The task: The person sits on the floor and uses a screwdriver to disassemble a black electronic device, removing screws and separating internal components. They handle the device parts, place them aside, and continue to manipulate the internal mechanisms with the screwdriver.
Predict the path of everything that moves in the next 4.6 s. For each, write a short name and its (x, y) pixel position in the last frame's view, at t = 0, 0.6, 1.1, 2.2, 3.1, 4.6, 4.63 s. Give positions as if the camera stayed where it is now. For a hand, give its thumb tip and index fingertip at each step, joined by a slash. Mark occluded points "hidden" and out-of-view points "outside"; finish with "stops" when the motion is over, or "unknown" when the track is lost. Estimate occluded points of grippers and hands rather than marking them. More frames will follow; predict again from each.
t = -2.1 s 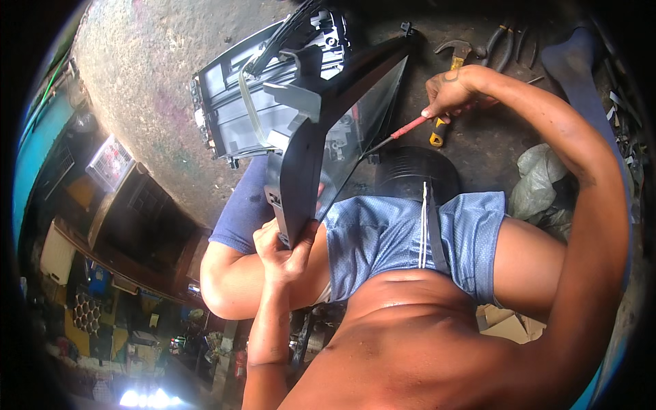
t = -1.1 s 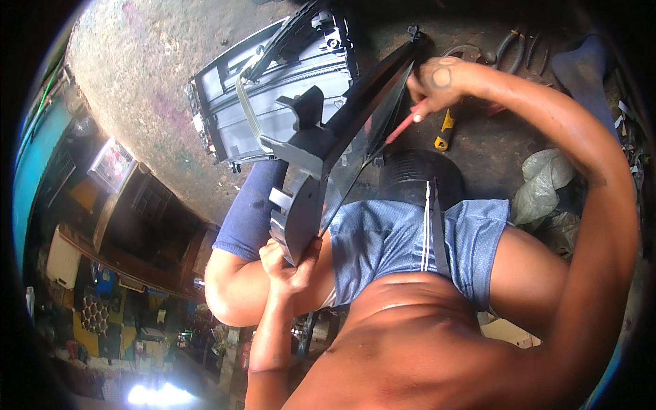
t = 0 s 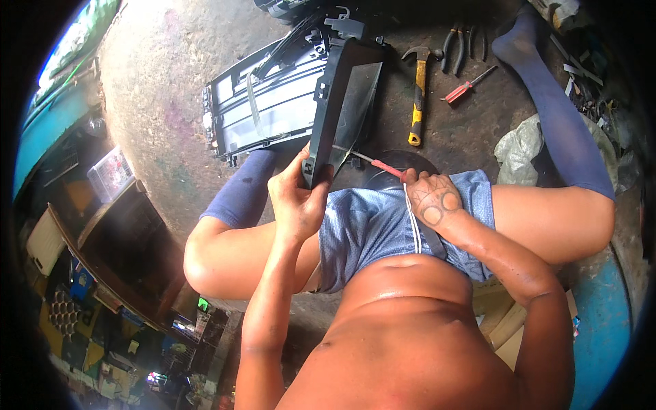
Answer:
long red-handled screwdriver: (387, 168) (431, 125) (424, 112) (466, 78) (410, 32) (373, 82) (377, 84)
black plastic scanner frame: (338, 108) (319, 115) (338, 151) (304, 106) (353, 126) (349, 111) (355, 109)
clear glass pane: (356, 108) (339, 117) (347, 145) (324, 96) (373, 113) (363, 102) (368, 103)
left hand: (326, 169)/(320, 142) (302, 156)/(302, 131) (302, 174)/(289, 144) (311, 225)/(277, 185) (357, 133)/(339, 95) (357, 96)/(328, 63) (359, 95)/(330, 61)
right hand: (413, 185)/(415, 179) (445, 131)/(449, 124) (436, 142)/(438, 125) (447, 89)/(444, 85) (403, 70)/(415, 69) (386, 105)/(384, 98) (386, 108)/(385, 106)

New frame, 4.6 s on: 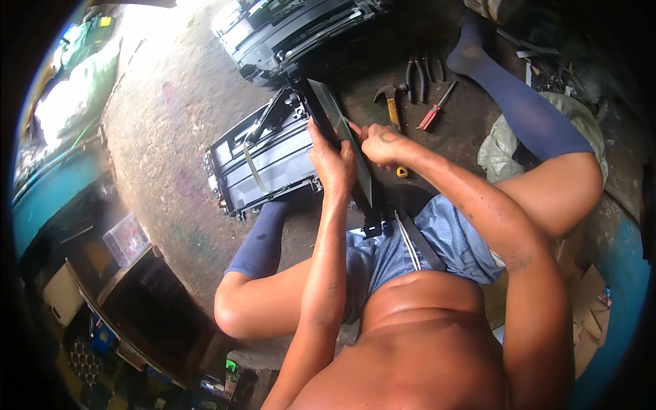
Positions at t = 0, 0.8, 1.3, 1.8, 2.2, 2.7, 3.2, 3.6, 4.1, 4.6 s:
long red-handled screwdriver: (355, 127) (364, 132) (360, 130) (361, 135) (371, 130) (372, 149) (366, 151) (378, 186) (371, 166) (376, 170)
black plastic scanner frame: (338, 154) (333, 150) (337, 146) (344, 145) (327, 151) (337, 148) (323, 156) (332, 151) (338, 152) (338, 153)
clear glass pane: (348, 146) (339, 139) (340, 136) (346, 131) (337, 140) (343, 135) (331, 144) (339, 138) (341, 133) (345, 139)
left hand: (339, 140)/(309, 116) (335, 142)/(309, 114) (341, 142)/(313, 112) (345, 140)/(318, 111) (326, 144)/(301, 118) (335, 142)/(309, 116) (323, 143)/(296, 117) (332, 144)/(306, 115) stops
right hand: (366, 146)/(366, 145) (364, 136)/(362, 135) (370, 142)/(361, 143) (366, 145)/(364, 147) (389, 149)/(373, 128) (369, 151)/(379, 170) (368, 166)/(380, 174) (381, 201)/(377, 190) (373, 188)/(376, 167) (382, 187)/(376, 183)

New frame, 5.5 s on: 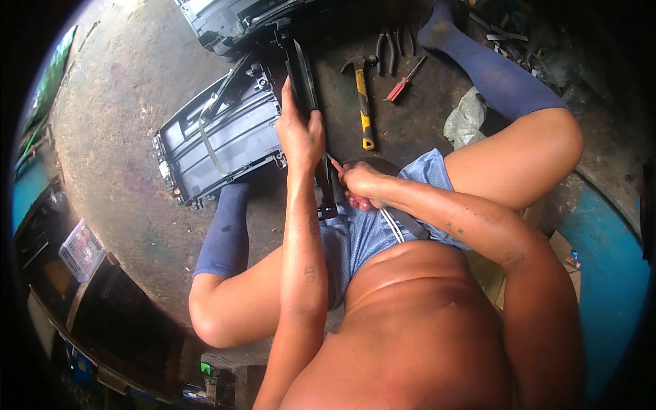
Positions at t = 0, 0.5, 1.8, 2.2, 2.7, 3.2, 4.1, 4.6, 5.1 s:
long red-handled screwdriver: (339, 169) (341, 161) (404, 54) (383, 62) (433, 33) (405, 77) (353, 138) (330, 137) (348, 127)
black plastic scanner frame: (308, 123) (308, 126) (270, 101) (311, 106) (382, 138) (343, 179) (312, 172) (316, 177) (322, 171)
clear glass pane: (313, 108) (312, 107) (280, 93) (320, 99) (369, 135) (337, 165) (321, 165) (320, 171) (326, 166)
left hand: (309, 114)/(288, 77) (309, 114)/(287, 79) (280, 144)/(246, 121) (338, 173)/(313, 147) (344, 212)/(352, 152) (324, 97)/(345, 80) (311, 115)/(303, 94) (315, 97)/(310, 92) (320, 98)/(307, 75)
right hand: (342, 182)/(341, 184) (343, 176)/(341, 167) (398, 98)/(404, 99) (362, 102)/(366, 92) (407, 73)/(387, 67) (352, 144)/(356, 111) (354, 159)/(351, 149) (326, 154)/(327, 145) (349, 147)/(355, 120)

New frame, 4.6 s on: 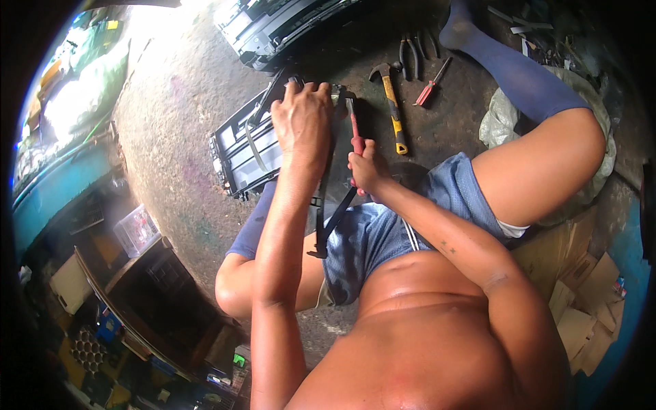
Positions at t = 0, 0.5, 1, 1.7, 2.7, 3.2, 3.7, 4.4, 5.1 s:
long red-handled screwdriver: (356, 138) (378, 130) (373, 137) (387, 116) (381, 152) (379, 149) (384, 53) (351, 21) (434, 40)
black plastic scanner frame: (330, 169) (333, 163) (337, 163) (342, 169) (337, 166) (331, 172) (329, 135) (351, 87) (398, 87)
clear glass pane: (333, 164) (339, 160) (339, 165) (341, 168) (330, 163) (327, 167) (317, 124) (310, 85) (320, 92)
left hand: (325, 99)/(321, 95) (330, 99)/(317, 81) (327, 92)/(321, 90) (345, 96)/(322, 89) (324, 99)/(300, 94) (291, 115)/(292, 104) (285, 136)/(268, 121) (297, 138)/(291, 138) (299, 130)/(296, 132)
right hand: (351, 154)/(355, 146) (380, 149)/(386, 124) (373, 152)/(372, 148) (409, 129)/(394, 105) (401, 160)/(389, 147) (401, 155)/(402, 150) (370, 78)/(365, 75) (338, 49)/(331, 48) (416, 75)/(419, 70)

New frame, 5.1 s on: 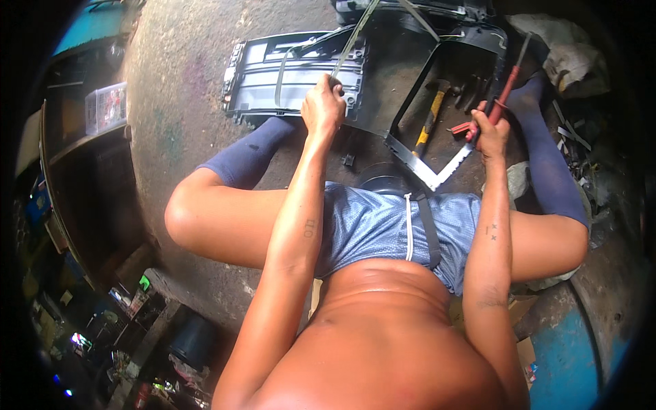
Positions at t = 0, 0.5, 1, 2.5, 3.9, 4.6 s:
long red-handled screwdriver: (504, 94) (514, 115) (509, 127) hidden (454, 111) (454, 111)
clear glass pane: (381, 67) (382, 64) (383, 66) (514, 43) hidden hidden
small whitish woven sack: (554, 51) (554, 51) (554, 51) (554, 51) (552, 26) (576, 47)
left hand: (339, 87)/(333, 87) (332, 82)/(330, 82) (335, 79)/(332, 77) (421, 30)/(419, 38) (547, 19)/(550, 7) (574, 43)/(582, 39)
right hand: (473, 109)/(478, 107) (484, 127)/(486, 125) (487, 129)/(489, 128) (574, 154)/(519, 105) (610, 113)/(604, 97) (617, 152)/(615, 137)

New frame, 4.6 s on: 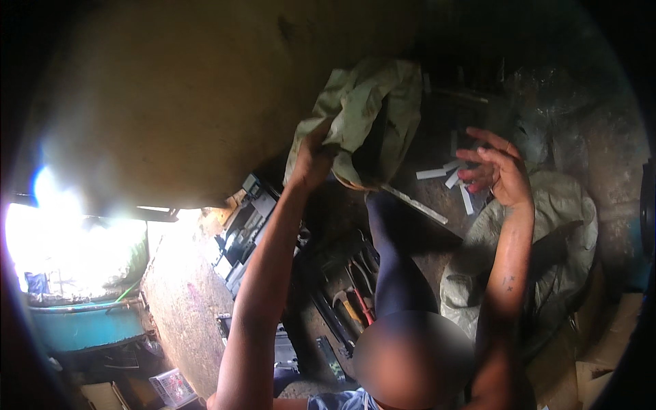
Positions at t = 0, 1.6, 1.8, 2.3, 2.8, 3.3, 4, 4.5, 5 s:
black plastic scanner frame: (348, 292) (348, 292) (348, 292) (368, 301) (268, 365) (575, 321) hidden hidden hidden
black plastic scanner base tray: (282, 348) (282, 348) (282, 348) (282, 348) (282, 348) (282, 348) (282, 348) (271, 340) (263, 340)
small whitish woven sack: (359, 123) (399, 126) (389, 154) (388, 143) stops
left hand: (339, 150)/(339, 125) (333, 155)/(326, 147) (318, 204)/(314, 196) (348, 329)/(344, 326) (251, 382)/(251, 376) outside/(385, 395) (233, 343)/(233, 330) (310, 359)/(308, 363) (291, 336)/(271, 336)
right hand: (478, 150)/(464, 131) (416, 119)/(421, 106) (447, 153)/(451, 141) (435, 306)/(435, 299) (351, 390)/(345, 344) unknown

